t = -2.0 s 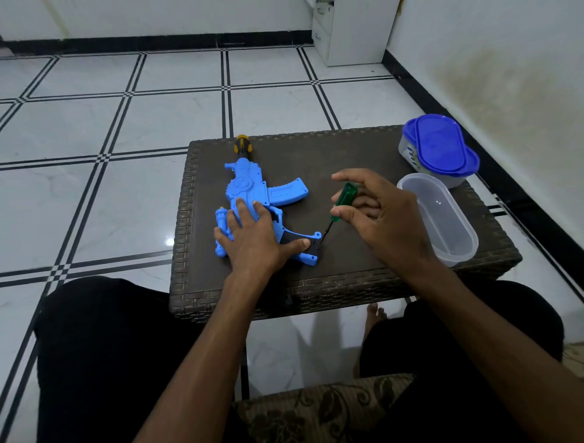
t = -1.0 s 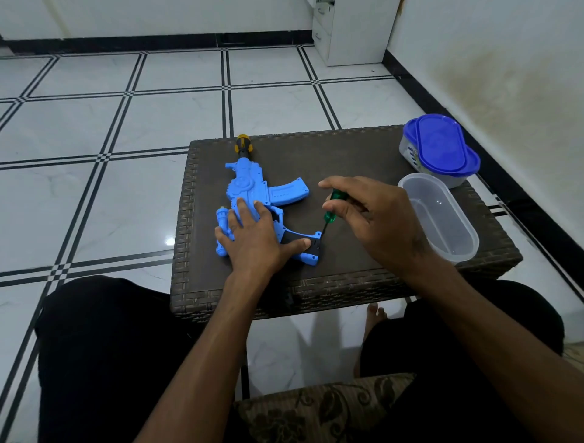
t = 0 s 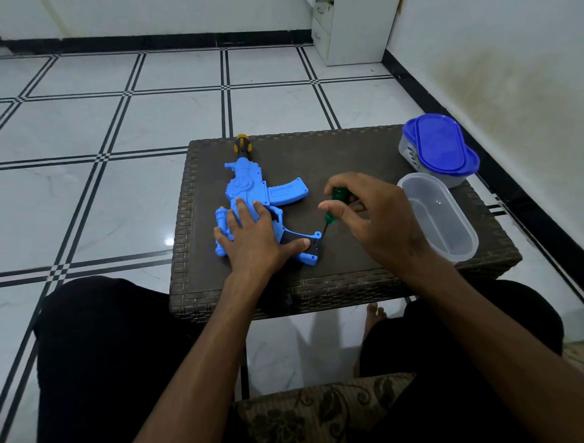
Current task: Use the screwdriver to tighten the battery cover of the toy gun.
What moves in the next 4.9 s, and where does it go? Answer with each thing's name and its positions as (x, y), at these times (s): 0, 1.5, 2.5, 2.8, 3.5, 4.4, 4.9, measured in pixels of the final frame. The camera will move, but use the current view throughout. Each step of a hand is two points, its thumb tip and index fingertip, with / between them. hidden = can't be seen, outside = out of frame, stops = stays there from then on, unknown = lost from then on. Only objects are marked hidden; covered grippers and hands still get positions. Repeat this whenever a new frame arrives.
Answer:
right hand: (322, 200)/(328, 192) (327, 197)/(305, 184) (318, 203)/(321, 200) (328, 194)/(311, 193) (328, 212)/(314, 211) (319, 209)/(304, 203) (319, 197)/(317, 195)

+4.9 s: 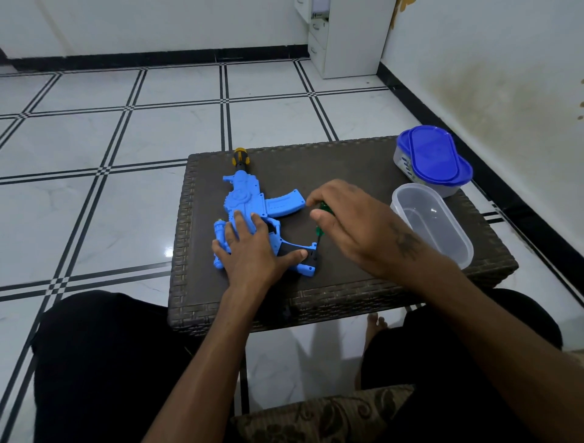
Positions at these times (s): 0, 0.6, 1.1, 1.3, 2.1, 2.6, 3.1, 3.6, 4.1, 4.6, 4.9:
green-handled screwdriver: (319, 229) (323, 232) (325, 233) (327, 227) (320, 229) (321, 219) (324, 226) (326, 222) (320, 229) (323, 220) (364, 200)
left hand: (303, 248)/(253, 210) (304, 248)/(254, 210) (304, 248)/(254, 210) (304, 249)/(254, 211) (305, 249)/(253, 211) (304, 249)/(254, 211) (304, 249)/(254, 211) (304, 248)/(254, 211) (305, 249)/(255, 211) (305, 248)/(255, 211) (309, 250)/(271, 210)
right hand: (314, 210)/(312, 207) (313, 220)/(306, 221) (312, 212)/(323, 222) (331, 216)/(308, 212) (321, 218)/(308, 222) (308, 215)/(306, 216) (327, 216)/(320, 214) (309, 218)/(310, 209) (333, 235)/(307, 227) (308, 227)/(316, 218) (362, 198)/(368, 193)

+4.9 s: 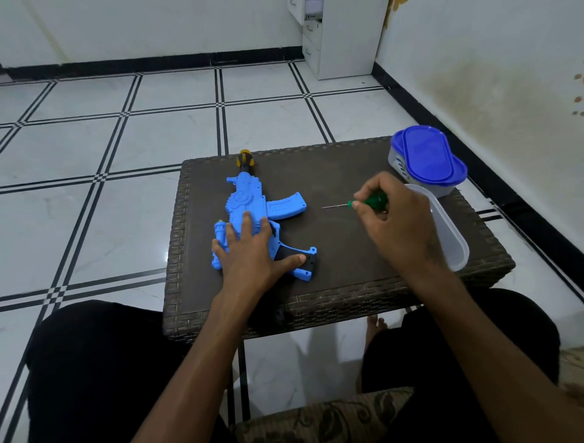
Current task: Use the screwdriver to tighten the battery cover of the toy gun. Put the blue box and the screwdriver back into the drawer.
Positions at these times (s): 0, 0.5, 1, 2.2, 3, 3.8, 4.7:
green-handled screwdriver: (356, 204) (368, 229) (362, 233) (369, 239) stops
blue toy gun: (250, 220) (286, 206) (284, 206) (278, 207) stops
blue oval lid: (428, 153) (428, 153) (428, 153) (425, 143) (435, 209) (428, 226) (417, 215)
clear oval plastic container: (443, 228) (443, 228) (443, 228) (443, 228) (443, 228) (437, 245) (426, 236)
left hand: (304, 255)/(265, 215) (311, 244)/(299, 202) (290, 257)/(293, 204) (378, 199)/(380, 186) (403, 221)/(391, 208) (413, 223)/(382, 204) (407, 186)/(396, 195)
right hand: (354, 201)/(360, 197) (365, 230)/(367, 228) (359, 234)/(355, 229) (397, 170)/(425, 144) (462, 213)/(465, 194) (455, 229)/(454, 218) (419, 215)/(446, 192)

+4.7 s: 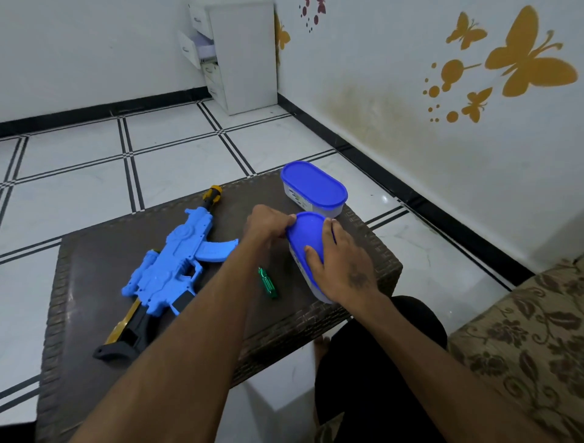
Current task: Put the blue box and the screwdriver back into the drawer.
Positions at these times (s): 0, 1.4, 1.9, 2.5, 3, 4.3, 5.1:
green-handled screwdriver: (264, 276) (241, 285) (180, 221) (188, 148) (45, 49) outside outside
blue oval lid: (311, 242) (289, 246) (222, 205) (227, 162) (124, 75) outside outside
clear oval plastic container: (312, 266) (290, 280) (217, 223) (213, 161) (86, 50) outside outside
labelled box with blue lid: (313, 190) (313, 190) (310, 190) (293, 188) (252, 119) outside outside
left hand: (297, 217)/(291, 226) (249, 225)/(254, 250) (222, 203)/(218, 216) (225, 149)/(211, 167) (96, 36)/(101, 88) outside outside
right hand: (308, 244)/(329, 216) (298, 248)/(303, 261) (307, 182)/(332, 173) (286, 190)/(307, 184) (226, 100)/(250, 120) outside outside

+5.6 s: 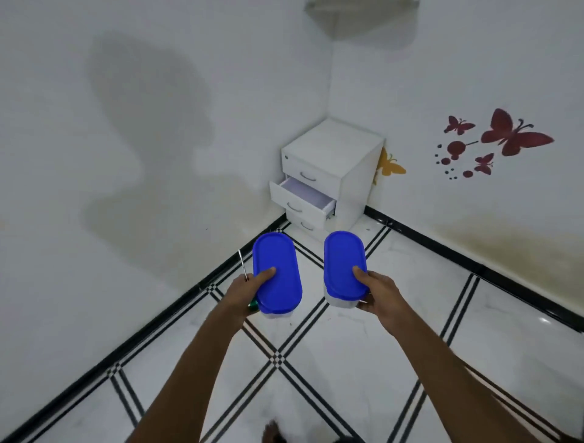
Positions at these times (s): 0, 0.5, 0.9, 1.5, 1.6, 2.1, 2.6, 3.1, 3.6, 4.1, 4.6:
green-handled screwdriver: (249, 288) (243, 151) (258, 123) (271, 137) (273, 137) (274, 145) (281, 153) (286, 166) (283, 165) (284, 150) (284, 150)
blue oval lid: (277, 272) (258, 144) (266, 120) (276, 136) (278, 136) (280, 145) (286, 154) (290, 169) (286, 167) (285, 150) (285, 150)
clear oval plastic container: (277, 281) (258, 146) (266, 122) (276, 137) (278, 137) (280, 146) (285, 156) (290, 170) (286, 168) (285, 151) (285, 151)
labelled box with blue lid: (345, 269) (298, 175) (285, 153) (287, 169) (287, 169) (283, 164) (298, 164) (299, 174) (294, 162) stops
left hand: (276, 268)/(270, 279) (263, 181)/(262, 191) (267, 164)/(264, 174) (274, 173)/(271, 179) (276, 172)/(273, 179) (279, 180)/(275, 186) (290, 187)/(284, 188) (295, 197)/(289, 199) (289, 196)/(285, 195) (272, 197)/(273, 197) (284, 196)/(286, 197)
right hand: (351, 268)/(348, 274) (311, 201)/(316, 204) (295, 189)/(302, 190) (295, 204)/(299, 203) (295, 204)/(299, 204) (291, 205)/(292, 204) (314, 199)/(315, 203) (310, 210)/(316, 208) (298, 203)/(306, 198) (284, 212)/(286, 213) (290, 207)/(296, 205)

